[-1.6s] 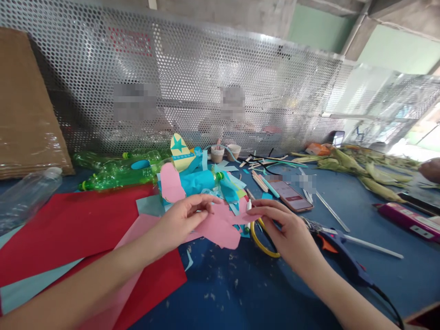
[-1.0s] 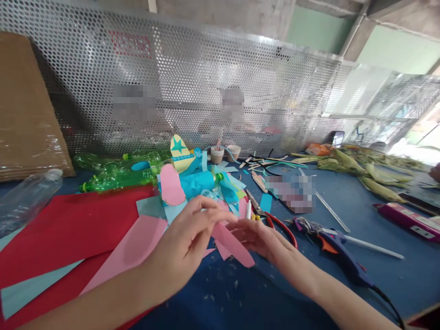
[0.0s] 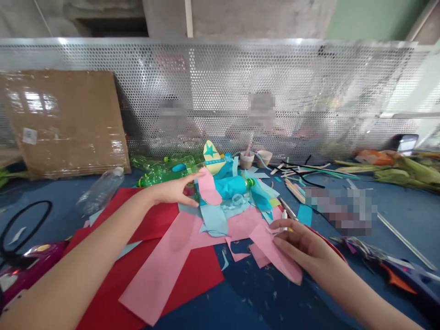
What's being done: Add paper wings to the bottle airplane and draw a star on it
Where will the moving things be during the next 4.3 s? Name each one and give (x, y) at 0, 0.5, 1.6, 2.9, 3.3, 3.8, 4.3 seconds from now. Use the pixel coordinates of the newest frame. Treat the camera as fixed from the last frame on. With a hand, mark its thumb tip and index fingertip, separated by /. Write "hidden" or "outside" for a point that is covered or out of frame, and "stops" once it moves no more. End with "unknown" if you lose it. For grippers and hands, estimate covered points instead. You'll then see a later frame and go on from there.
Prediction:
pink paper wing cutout: (277, 253) (242, 227) (206, 198) (221, 209) (217, 209) (211, 214) (212, 215)
blue paper-wrapped bottle airplane: (228, 187) (222, 188) (226, 184) (237, 189) (236, 188) (228, 194) (229, 195)
dark blue hot glue gun: (399, 273) (399, 273) (399, 273) (439, 264) (329, 204) (251, 195) (243, 195)
left hand: (199, 206)/(207, 174) (207, 185)/(206, 172) (207, 188)/(210, 179) (218, 193)/(220, 185) (214, 194)/(215, 184) (216, 199)/(217, 191) (218, 200)/(215, 196)
right hand: (273, 235)/(269, 233) (242, 215)/(238, 213) (211, 196)/(207, 194) (427, 264)/(429, 268) (305, 213)/(310, 223) (241, 203)/(251, 215) (235, 205)/(243, 214)

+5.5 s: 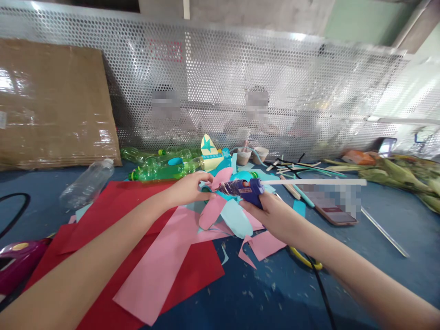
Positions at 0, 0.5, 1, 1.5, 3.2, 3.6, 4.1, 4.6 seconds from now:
pink paper wing cutout: (212, 212) (211, 211) (211, 211) (212, 210) (212, 209) (211, 208) (227, 191) (226, 196)
blue paper-wrapped bottle airplane: (228, 192) (228, 191) (228, 191) (228, 191) (233, 187) (232, 183) (231, 187) (229, 188)
dark blue hot glue gun: (248, 191) (248, 191) (253, 189) (254, 187) (395, 261) stops
left hand: (218, 196)/(215, 189) (218, 196)/(215, 189) (217, 196)/(216, 188) (217, 195)/(217, 187) (216, 193)/(216, 187) (216, 193)/(215, 186) (218, 179)/(209, 189) (217, 179)/(206, 188)
right hand: (241, 201)/(242, 202) (241, 201)/(243, 203) (247, 198)/(249, 203) (249, 196)/(259, 205) unknown

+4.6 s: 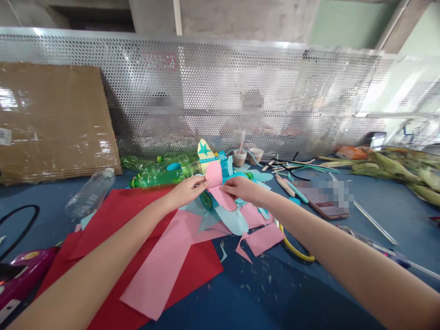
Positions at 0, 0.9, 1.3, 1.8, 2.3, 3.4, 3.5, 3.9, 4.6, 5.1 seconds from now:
pink paper wing cutout: (223, 197) (222, 199) (222, 200) (221, 204) (220, 201) (221, 202) (219, 200) (219, 200) (218, 191) (206, 183)
blue paper-wrapped bottle airplane: (224, 190) (225, 190) (225, 190) (226, 191) (226, 190) (232, 185) (230, 185) (231, 186) (232, 183) (224, 179)
left hand: (213, 182)/(203, 191) (212, 191)/(212, 189) (211, 191)/(212, 189) (211, 191)/(213, 189) (210, 190)/(212, 189) (213, 199)/(214, 181) (209, 202)/(207, 175) (209, 202)/(205, 177) (211, 193)/(209, 177) (201, 182)/(198, 167)
right hand: (220, 187)/(229, 194) (220, 189)/(227, 197) (221, 189)/(229, 197) (218, 188)/(226, 194) (227, 182)/(233, 192) (248, 210)/(242, 212) (249, 210)/(242, 212) (252, 208)/(247, 211) (253, 210)/(248, 215) (244, 215)/(236, 200)

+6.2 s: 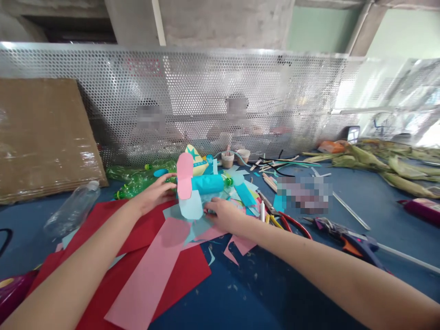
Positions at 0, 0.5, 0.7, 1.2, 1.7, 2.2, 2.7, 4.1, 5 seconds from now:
pink paper wing cutout: (184, 183) (184, 184) (184, 184) (183, 184) (180, 183) (183, 193) (183, 199) (183, 176) (190, 204)
blue paper-wrapped bottle airplane: (204, 184) (203, 184) (202, 184) (203, 184) (201, 185) (203, 187) (203, 189) (204, 188) (206, 197)
thin light blue paper strip: (201, 231) (243, 164) (241, 162) hidden hidden hidden hidden hidden hidden
left hand: (181, 186)/(180, 176) (179, 187)/(180, 177) (180, 186)/(180, 176) (179, 186)/(179, 175) (177, 185)/(177, 175) (177, 190)/(177, 175) (178, 195)/(180, 177) (179, 186)/(180, 179) (179, 203)/(185, 176)
right hand: (207, 216)/(204, 216) (247, 167)/(249, 163) (246, 180)/(245, 174) (247, 193)/(246, 189) (244, 186)/(242, 179) (234, 199)/(232, 198) (245, 186)/(246, 182) (218, 206)/(212, 209) (231, 195)/(227, 196)

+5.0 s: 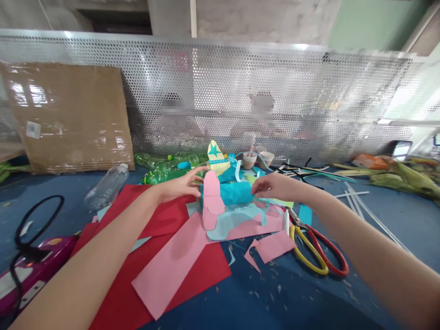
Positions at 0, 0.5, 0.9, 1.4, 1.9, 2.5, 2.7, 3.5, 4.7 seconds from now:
pink paper wing cutout: (213, 198) (216, 210) (211, 197) (255, 205) (284, 195) (263, 183) (254, 179) hidden (253, 190)
blue paper-wrapped bottle airplane: (230, 193) (232, 194) (231, 192) (234, 197) (256, 207) (241, 201) (239, 196) (225, 174) (236, 214)
small teal paper sliver: hidden hidden hidden hidden hidden hidden (280, 166) (302, 187) (300, 190)
left hand: (204, 195)/(210, 169) (215, 180)/(213, 187) (207, 179)/(204, 174) (216, 194)/(213, 170) (244, 213)/(250, 154) (244, 207)/(244, 178) (241, 202)/(241, 177) (231, 182)/(224, 165) (229, 223)/(237, 202)
right hand: (257, 196)/(252, 196) (243, 181)/(237, 179) (251, 181)/(251, 188) (253, 180)/(252, 186) unknown

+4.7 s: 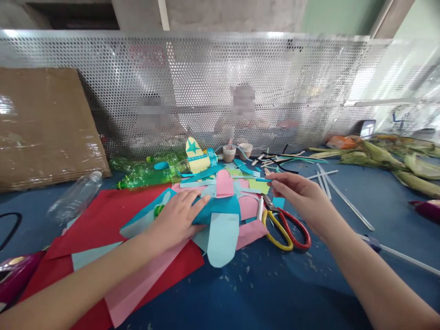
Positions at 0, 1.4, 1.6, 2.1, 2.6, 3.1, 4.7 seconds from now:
pink paper wing cutout: (224, 184) (186, 146) (157, 131) (221, 187) hidden hidden hidden
blue paper-wrapped bottle airplane: (208, 209) (185, 170) (167, 157) (208, 209) (210, 204) (211, 204) hidden
small teal paper sliver: (262, 180) hidden hidden (238, 168) (253, 215) (232, 195) hidden
left hand: (202, 219)/(209, 197) (179, 183)/(175, 159) (166, 172)/(155, 147) (206, 224)/(211, 197) (217, 200)/(220, 193) (216, 194)/(216, 186) unknown

